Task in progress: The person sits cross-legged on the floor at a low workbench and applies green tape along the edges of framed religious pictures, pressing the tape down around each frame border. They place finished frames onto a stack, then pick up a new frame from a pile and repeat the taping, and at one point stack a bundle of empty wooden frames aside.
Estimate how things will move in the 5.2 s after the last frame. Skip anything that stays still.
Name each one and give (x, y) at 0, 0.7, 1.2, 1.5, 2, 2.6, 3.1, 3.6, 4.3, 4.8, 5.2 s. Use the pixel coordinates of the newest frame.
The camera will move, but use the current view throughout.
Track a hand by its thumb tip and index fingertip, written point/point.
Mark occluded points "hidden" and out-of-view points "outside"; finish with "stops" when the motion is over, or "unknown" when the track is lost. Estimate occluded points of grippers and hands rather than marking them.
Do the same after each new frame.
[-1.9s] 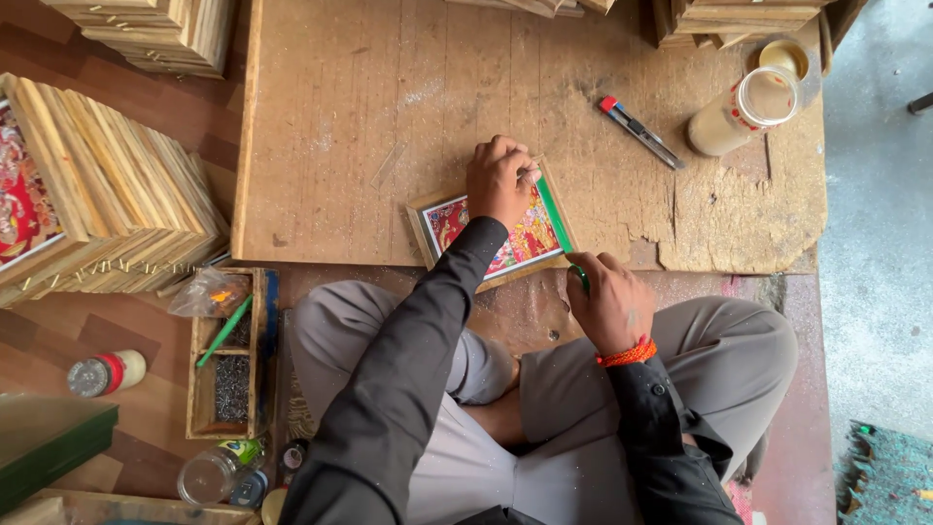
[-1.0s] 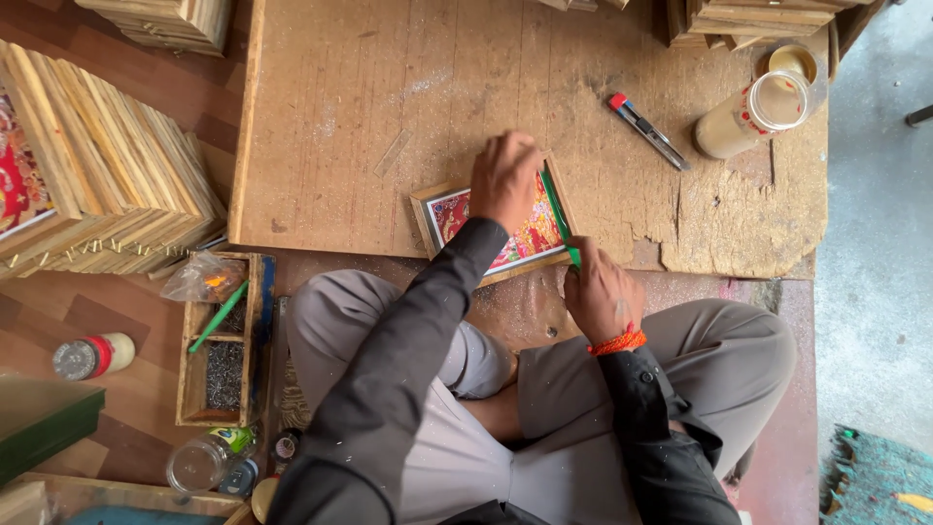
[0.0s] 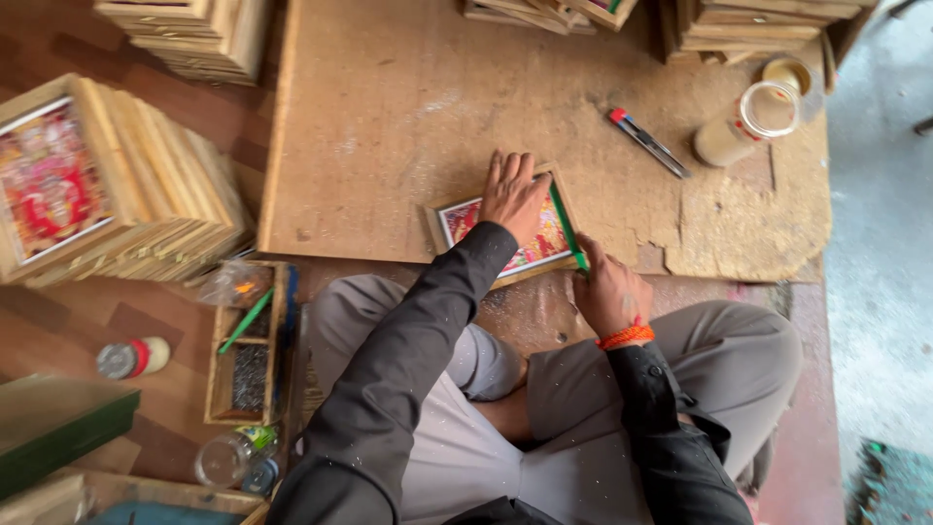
wooden framed deity picture: (507, 227) (504, 226) (501, 227) (502, 227) (506, 231) (490, 216) (510, 231) stops
green tape roll: (583, 267) (588, 276) (585, 274) (584, 270) (590, 278) (597, 253) (589, 255) (601, 275) (593, 269) (588, 265) (588, 277)
left hand: (530, 196)/(543, 175) (523, 238)/(531, 232) (549, 252)/(559, 249) (550, 255)/(557, 253) (511, 219)/(517, 203) (481, 275)/(475, 257) (571, 268)/(573, 253) (549, 184)/(538, 185) (554, 181)/(544, 184) (541, 196)/(553, 187) (550, 225)/(570, 225)
right hand: (579, 274)/(580, 234) (577, 276)/(580, 234) (580, 276)/(580, 233) (582, 276)/(579, 231) (581, 281)/(585, 231) (595, 250)/(632, 204) (582, 260)/(612, 211) (589, 268)/(596, 262) (592, 273)/(582, 247) (588, 274)/(595, 234) (581, 280)/(587, 233)

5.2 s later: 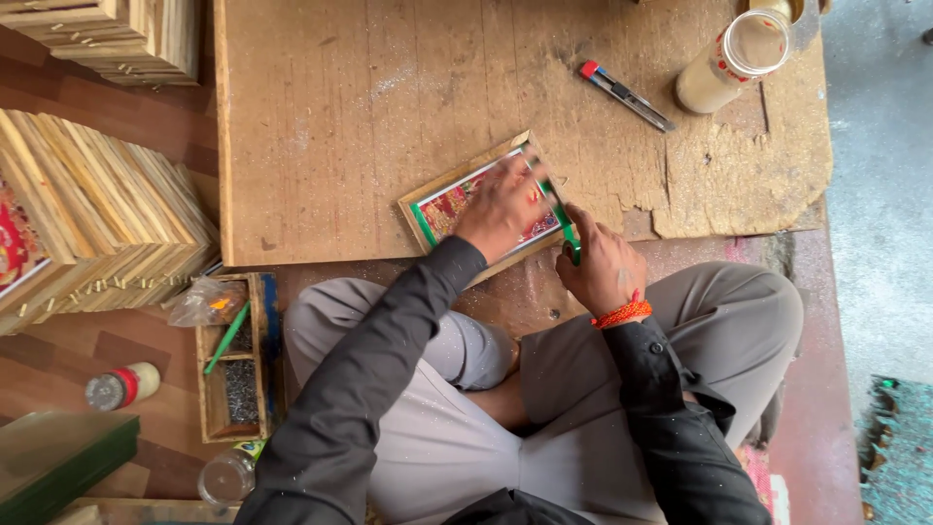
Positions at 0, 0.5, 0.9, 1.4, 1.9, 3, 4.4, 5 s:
wooden framed deity picture: (487, 210) (490, 219) (489, 219) (482, 216) (482, 215) outside outside outside
wooden framed deity picture: (16, 241) (16, 241) (16, 241) (16, 241) (16, 241) (16, 241) (455, 146) (492, 212)
green tape roll: (571, 251) (571, 246) (569, 243) (571, 243) (570, 245) (593, 218) (629, 205) (629, 205)
left hand: (527, 199)/(548, 196) (489, 169)/(517, 150) (434, 235)/(431, 219) (515, 229)/(519, 219) (527, 231)/(539, 224) (455, 18)/outside (361, 123)/(360, 121) (477, 278)/(477, 266)
right hand: (564, 255)/(567, 204) (567, 254)/(568, 208) (565, 251)/(565, 206) (565, 251)/(565, 201) (566, 258)/(564, 203) (588, 213)/(626, 164) (625, 196)/(678, 157) (628, 198)/(673, 162)

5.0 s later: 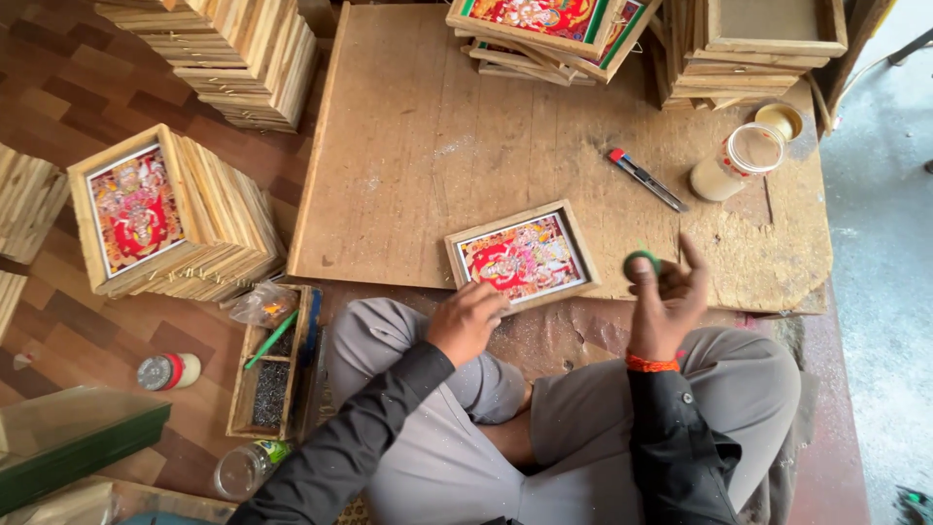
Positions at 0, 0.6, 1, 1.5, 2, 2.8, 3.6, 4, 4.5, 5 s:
wooden framed deity picture: (522, 260) (519, 265) (520, 262) (521, 259) (518, 259) (520, 266) (517, 262) (516, 264) (518, 263) (494, 257)
green tape roll: (641, 267) (587, 281) (597, 306) (594, 300) (590, 295) (592, 295) (595, 303) (593, 301) (602, 301) (596, 281)
left hand: (501, 317)/(503, 306) (568, 270)/(566, 273) (559, 216)/(550, 217) (562, 218)/(552, 221) (553, 280)/(577, 285) (550, 237)/(553, 220) (557, 280)/(566, 276) (558, 283)/(574, 281) (491, 238)/(500, 232) (504, 307)/(484, 298)
right hand: (641, 260)/(682, 235) (582, 283)/(600, 244) (592, 303)/(592, 294) (592, 305)/(583, 283) (590, 299)/(596, 264) (590, 303)/(592, 262) (588, 304)/(593, 263) (593, 309)/(592, 262) (593, 299)/(614, 251) (592, 277)/(630, 233)

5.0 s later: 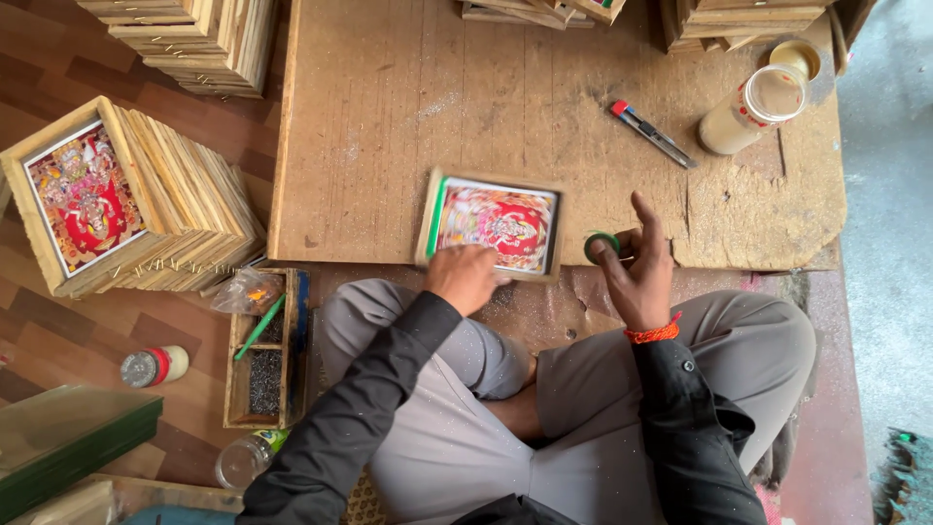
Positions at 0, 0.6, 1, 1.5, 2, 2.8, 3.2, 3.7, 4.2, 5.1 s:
green tape roll: (602, 248) (587, 253) (576, 274) (572, 271) (569, 269) (572, 272) (573, 268) (573, 271) (573, 273) (575, 280)
left hand: (504, 278)/(483, 270) (562, 236)/(556, 237) (527, 182)/(521, 183) (530, 181)/(522, 185) (523, 175)/(514, 169) (526, 243)/(552, 250) (510, 196)/(523, 177) (455, 241)/(455, 232) (486, 255)/(482, 251) (496, 213)/(502, 211)
right hand: (598, 244)/(638, 194) (577, 253)/(588, 227) (571, 276)/(568, 258) (567, 272)/(559, 246) (565, 270)/(567, 236) (563, 275)/(564, 235) (565, 273)/(565, 235) (563, 272)/(560, 234) (562, 274)/(563, 234) (571, 290)/(565, 231)

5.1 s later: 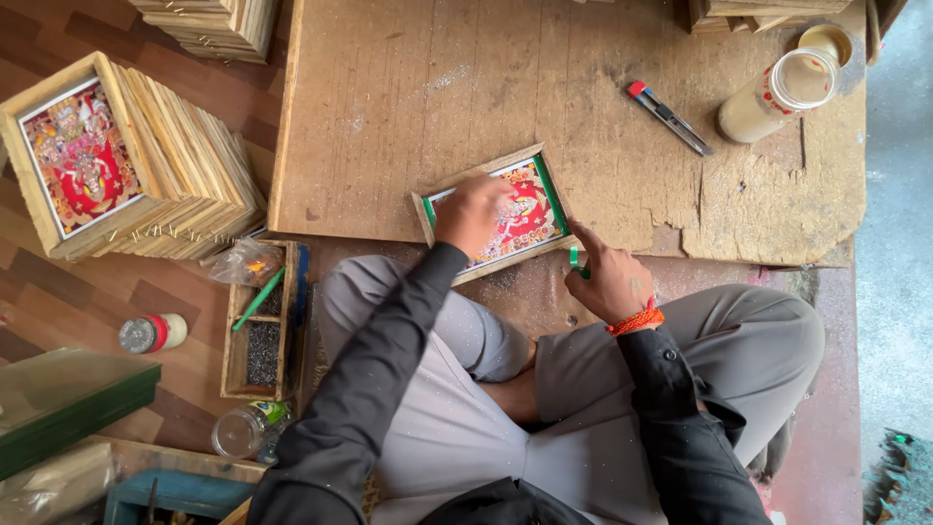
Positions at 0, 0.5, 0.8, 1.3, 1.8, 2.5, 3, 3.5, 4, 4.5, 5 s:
wooden framed deity picture: (493, 214) (491, 211) (492, 211) (520, 94) outside outside outside (524, 80) hidden hidden hidden
green tape roll: (580, 267) (581, 266) (583, 261) (616, 224) (589, 235) (617, 185) (617, 185) (617, 185) hidden hidden hidden
bundle of wooden picture frames: outside outside outside outside outside outside outside outside (512, 38) (492, 55) (488, 43)
left hand: (503, 194)/(509, 193) (557, 267)/(558, 234) (541, 262)/(555, 229) (532, 179)/(553, 152) (530, 37)/(506, 6) outside outside (469, 86)/outside (468, 195)/(410, 84) (387, 94)/(422, 56) (423, 58)/(453, 45)
right hand: (576, 277)/(573, 216) (575, 279)/(574, 220) (575, 268)/(582, 213) (620, 219)/(663, 176) (589, 231)/(626, 181) outside/(677, 5) outside (607, 70)/outside (597, 191)/(665, 48) (574, 215)/(615, 100) (563, 209)/(624, 95)

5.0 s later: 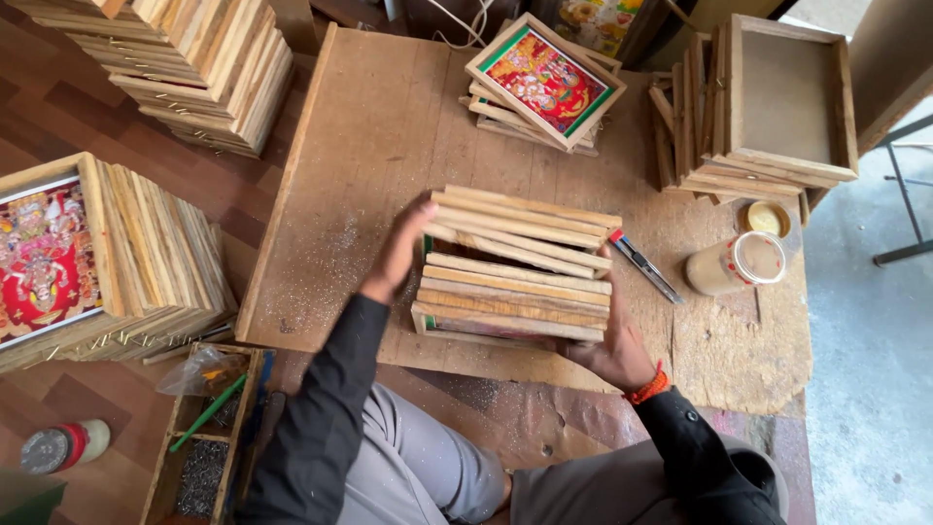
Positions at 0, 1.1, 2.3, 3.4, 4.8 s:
bundle of wooden picture frames: (516, 265) (517, 282) (512, 289) (507, 283) (522, 287)
left hand: (427, 203)/(454, 188) (420, 226)/(444, 191) (424, 271)/(433, 211) (431, 251)/(451, 220) (444, 379)/(419, 251)
right hand: (548, 351)/(609, 254) (550, 353)/(632, 244) (556, 346)/(615, 229) (557, 346)/(602, 265) (569, 349)/(604, 242)

